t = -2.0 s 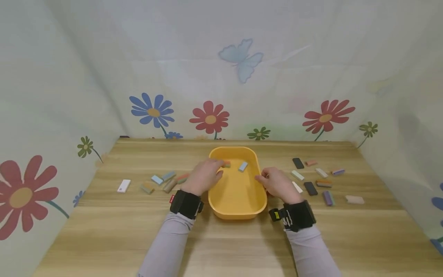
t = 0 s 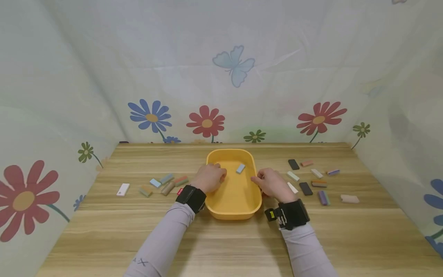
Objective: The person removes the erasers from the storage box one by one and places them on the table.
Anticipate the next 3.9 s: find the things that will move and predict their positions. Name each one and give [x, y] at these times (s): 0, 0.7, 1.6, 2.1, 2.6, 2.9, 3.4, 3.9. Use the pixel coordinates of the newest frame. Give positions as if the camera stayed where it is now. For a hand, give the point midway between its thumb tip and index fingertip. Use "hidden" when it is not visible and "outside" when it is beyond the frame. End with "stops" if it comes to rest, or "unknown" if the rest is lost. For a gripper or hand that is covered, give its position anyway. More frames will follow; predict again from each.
orange and green eraser: hidden [225, 172] [196, 154] [149, 160] [135, 168] hidden hidden hidden
left hand: [224, 178] [228, 175] [203, 155] [161, 159] [147, 169] [147, 173] [150, 176] [151, 172]

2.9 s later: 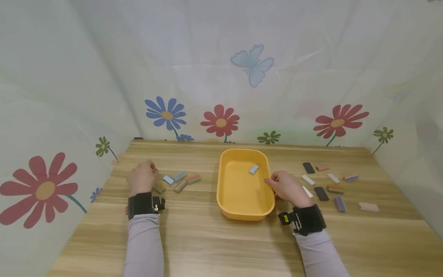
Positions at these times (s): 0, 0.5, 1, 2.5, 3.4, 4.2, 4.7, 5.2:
left hand: [161, 170] [163, 173] [165, 169] [254, 176] [257, 177] unknown

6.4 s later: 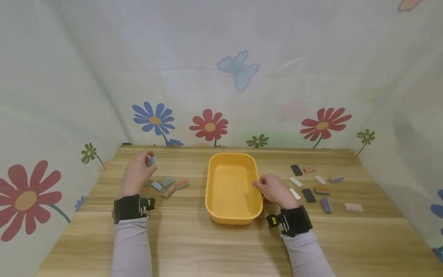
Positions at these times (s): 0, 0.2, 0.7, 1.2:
light blue eraser: [151, 161] [145, 164] [159, 169] [163, 175]
left hand: [160, 160] [154, 162] [166, 169] [168, 172]

